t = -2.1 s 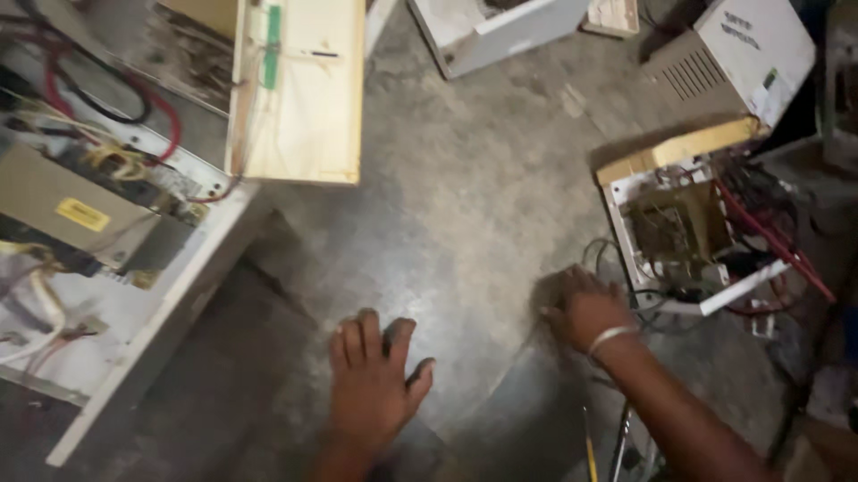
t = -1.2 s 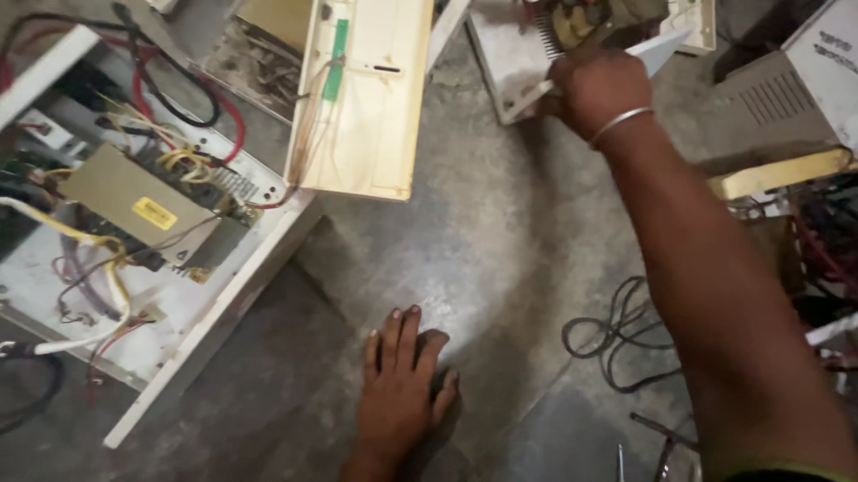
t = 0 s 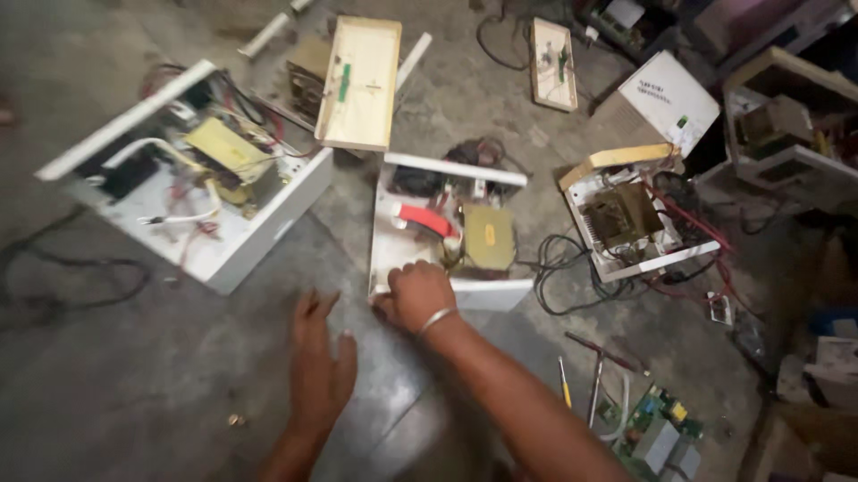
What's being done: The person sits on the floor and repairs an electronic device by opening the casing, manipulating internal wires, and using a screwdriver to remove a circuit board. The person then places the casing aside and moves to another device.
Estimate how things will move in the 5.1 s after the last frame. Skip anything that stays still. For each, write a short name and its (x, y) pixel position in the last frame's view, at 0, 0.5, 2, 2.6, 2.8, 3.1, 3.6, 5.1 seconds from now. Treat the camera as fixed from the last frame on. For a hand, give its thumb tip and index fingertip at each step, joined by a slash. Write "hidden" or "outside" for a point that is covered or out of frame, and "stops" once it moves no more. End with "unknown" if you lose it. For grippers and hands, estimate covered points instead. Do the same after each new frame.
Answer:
white open casing with transformer and red strap: (449, 230) (444, 336) (421, 343) (422, 377) (417, 360) (409, 348) (397, 349) (397, 368)
left hand: (346, 336)/(332, 297) outside/(364, 480) (378, 385)/(337, 349) outside/(435, 455) outside/(427, 466) (427, 474)/(423, 464) (424, 469)/(420, 463) (360, 459)/(355, 436)
right hand: (376, 304)/(400, 294) (407, 413)/(418, 383) (425, 440)/(427, 400) (487, 342)/(495, 320) (473, 325)/(484, 309) (479, 324)/(482, 305) (475, 324)/(479, 308) (460, 346)/(470, 361)

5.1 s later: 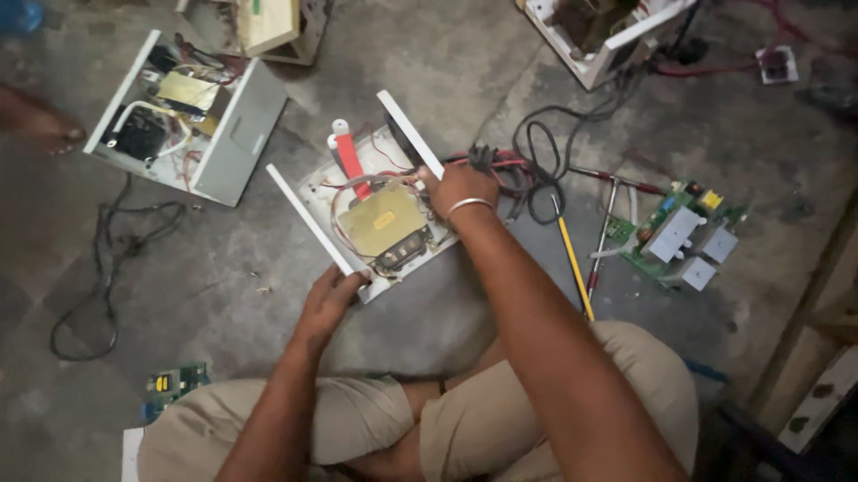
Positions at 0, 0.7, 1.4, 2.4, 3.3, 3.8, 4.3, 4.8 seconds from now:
white open casing with transformer and red strap: (365, 201) (363, 203) (378, 202) (357, 180) (378, 183) stops
red T-handle socket wrench: (605, 228) (605, 228) (605, 228) (605, 228) (636, 205) (660, 167) (797, 147) (361, 261)
yellow screwdriver: (572, 261) (572, 261) (572, 261) (595, 255) (581, 244) stops
left hand: (360, 275)/(362, 265) (359, 285)/(363, 282) (376, 269)/(374, 256) (328, 251)/(326, 209) (348, 304)/(328, 287) (358, 303)/(339, 280) (369, 295)/(352, 272) (383, 306)/(373, 292)
right hand: (423, 171)/(448, 186) (414, 164)/(443, 188) (429, 174)/(451, 177) (606, 271)/(623, 272) (633, 250)/(638, 256) (677, 227)/(665, 228) outside (361, 227)/(357, 238)

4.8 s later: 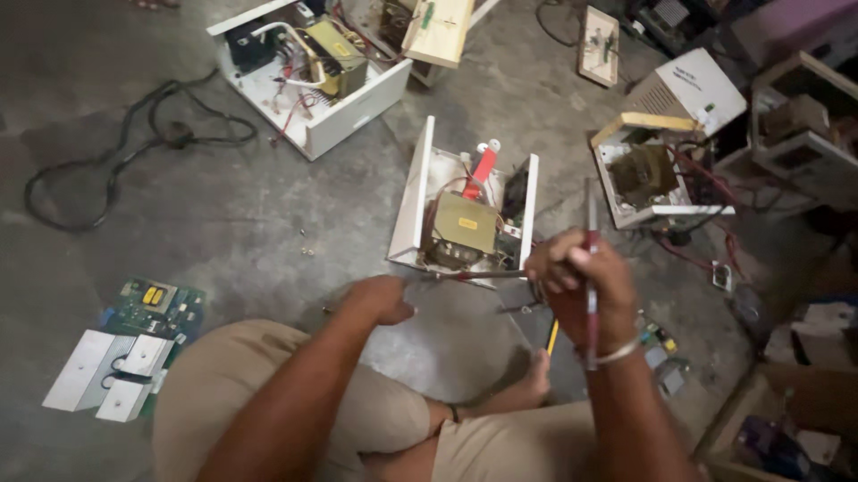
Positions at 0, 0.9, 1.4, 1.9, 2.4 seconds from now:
red T-handle socket wrench: (543, 274) (421, 204) (424, 197) (434, 204) (424, 197)
left hand: (410, 313)/(397, 295) (439, 275)/(425, 260) (479, 283)/(477, 275) (455, 302)/(454, 276) (480, 285)/(490, 250)
right hand: (583, 253)/(563, 258) (438, 189)/(425, 190) (450, 173)/(436, 177) (451, 180)/(436, 183) (434, 179)/(414, 176)

